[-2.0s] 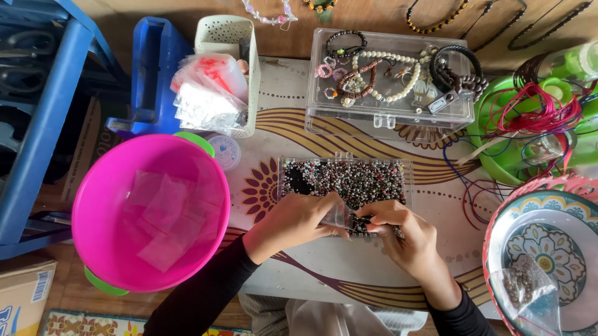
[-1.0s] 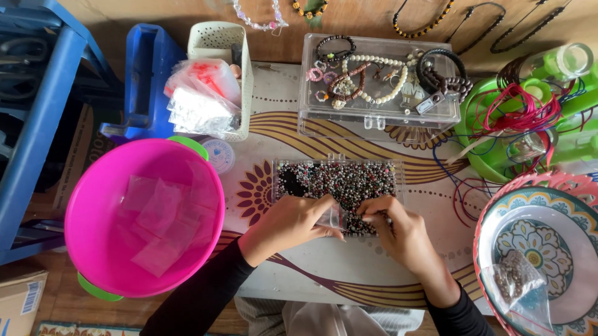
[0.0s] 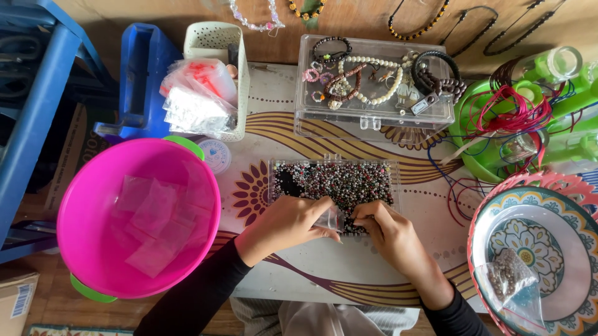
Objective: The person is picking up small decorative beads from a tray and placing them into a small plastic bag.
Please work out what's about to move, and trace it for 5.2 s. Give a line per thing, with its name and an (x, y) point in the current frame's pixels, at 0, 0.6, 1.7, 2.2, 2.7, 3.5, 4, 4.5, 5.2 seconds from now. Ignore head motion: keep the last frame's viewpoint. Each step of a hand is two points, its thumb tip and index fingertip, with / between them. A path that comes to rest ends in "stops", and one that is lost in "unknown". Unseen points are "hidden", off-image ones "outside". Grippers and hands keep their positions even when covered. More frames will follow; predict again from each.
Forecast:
small clear plastic bag: (330, 218) (329, 218) (342, 220) (344, 218) (343, 217) (342, 217) (342, 218) (343, 218) (355, 221)
left hand: (338, 238)/(323, 214) (339, 237)/(328, 214) (349, 238)/(342, 215) (351, 236)/(340, 214) (352, 235)/(341, 214) (352, 236)/(340, 214) (350, 236)/(338, 214) (352, 237)/(340, 215) (362, 239)/(351, 216)
right hand: (361, 223)/(360, 217) (365, 221)/(367, 218) (367, 222)/(371, 220) (371, 215)/(375, 214) (365, 216)/(370, 216) (366, 220)/(370, 221) (364, 214)/(368, 213) (366, 215)/(370, 217) (377, 224)/(380, 225)

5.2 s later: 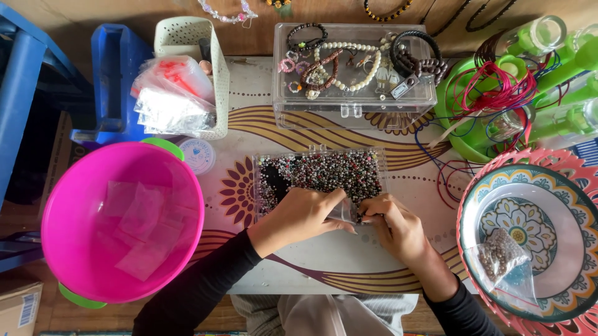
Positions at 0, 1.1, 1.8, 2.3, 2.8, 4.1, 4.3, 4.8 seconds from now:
small clear plastic bag: (343, 211) (337, 209) (334, 208) (336, 210) (337, 211) (323, 197) (326, 198) (324, 205)
left hand: (351, 229)/(338, 206) (346, 225)/(337, 205) (341, 226)/(330, 205) (343, 225)/(331, 207) (344, 227)/(333, 208) (333, 212)/(324, 190) (336, 216)/(326, 193) (333, 225)/(322, 202)
right hand: (364, 212)/(368, 213) (366, 207)/(367, 207) (362, 213)/(366, 213) (360, 210)/(365, 211) (368, 209)/(371, 209) (357, 207)/(361, 206) (356, 206)/(360, 205) (359, 201)/(362, 201)

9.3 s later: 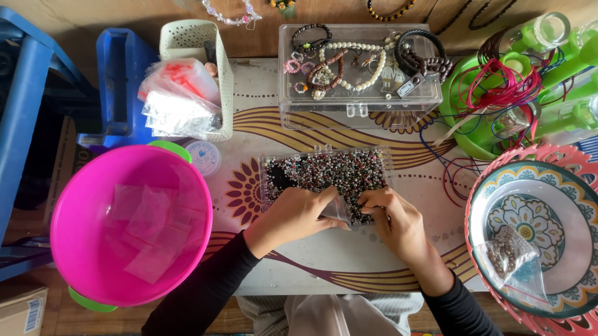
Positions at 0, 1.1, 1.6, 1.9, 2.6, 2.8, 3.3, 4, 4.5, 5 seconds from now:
small clear plastic bag: (335, 209) (336, 209) (342, 209) (342, 208) (342, 208) (342, 208) (342, 210) (316, 192) (339, 203) (338, 199)
left hand: (345, 227)/(332, 207) (346, 228)/(333, 206) (351, 230)/(338, 207) (352, 228)/(339, 207) (353, 229)/(339, 207) (352, 228)/(339, 207) (353, 230)/(338, 207) (328, 188)/(336, 179) (351, 219)/(343, 201) (349, 212)/(339, 195)
right hand: (362, 202)/(367, 204) (368, 202)/(370, 201) (369, 211)/(374, 212) (366, 212)/(370, 210) (365, 214)/(367, 212) (368, 214)/(368, 211) (376, 207)/(379, 207) (359, 208)/(366, 206) (363, 202)/(367, 201) (376, 198)/(376, 199)

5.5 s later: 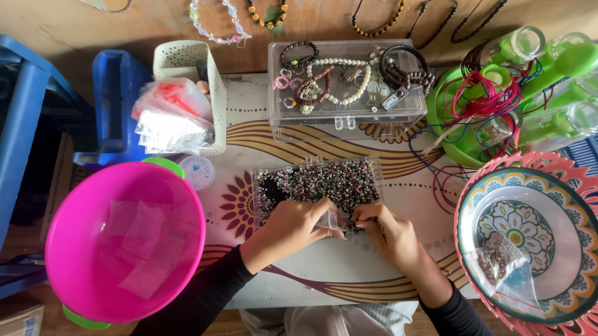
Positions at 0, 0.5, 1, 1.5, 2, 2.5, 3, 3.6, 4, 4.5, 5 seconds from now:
small clear plastic bag: (330, 218) (329, 218) (331, 218) (330, 220) (330, 221) (283, 188) (283, 190) (297, 202) stops
left hand: (342, 233)/(331, 213) (340, 233)/(328, 210) (340, 233)/(328, 210) (340, 236)/(328, 214) (338, 237)/(329, 217) (261, 172)/(297, 169) (299, 195)/(297, 185) (305, 212)/(299, 199) (310, 217)/(299, 198) stops
right hand: (357, 218)/(362, 218) (359, 227)/(357, 222) (362, 225)/(359, 224) (362, 228)/(360, 224) (363, 228)/(370, 227) (344, 188)/(351, 177) (336, 199)/(339, 191) (327, 205)/(339, 197) (323, 200)/(326, 191) (328, 196)/(336, 194) (323, 198)/(323, 191)

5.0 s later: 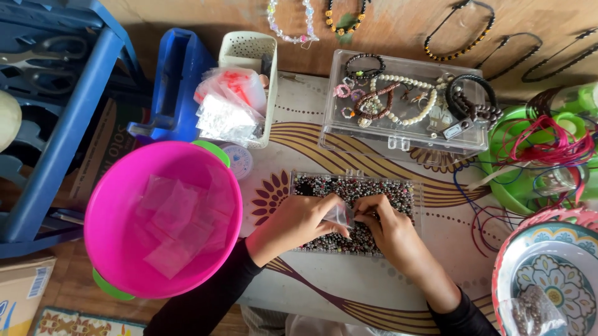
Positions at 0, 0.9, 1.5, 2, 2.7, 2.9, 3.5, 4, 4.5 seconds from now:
right hand: (362, 215)/(365, 209) (366, 215)/(369, 209) (369, 214)/(377, 210) (368, 210)/(373, 205) (368, 219)/(379, 215) (369, 212)/(376, 208) (368, 210)/(375, 208) (372, 207)/(380, 203) (369, 216)/(380, 213)

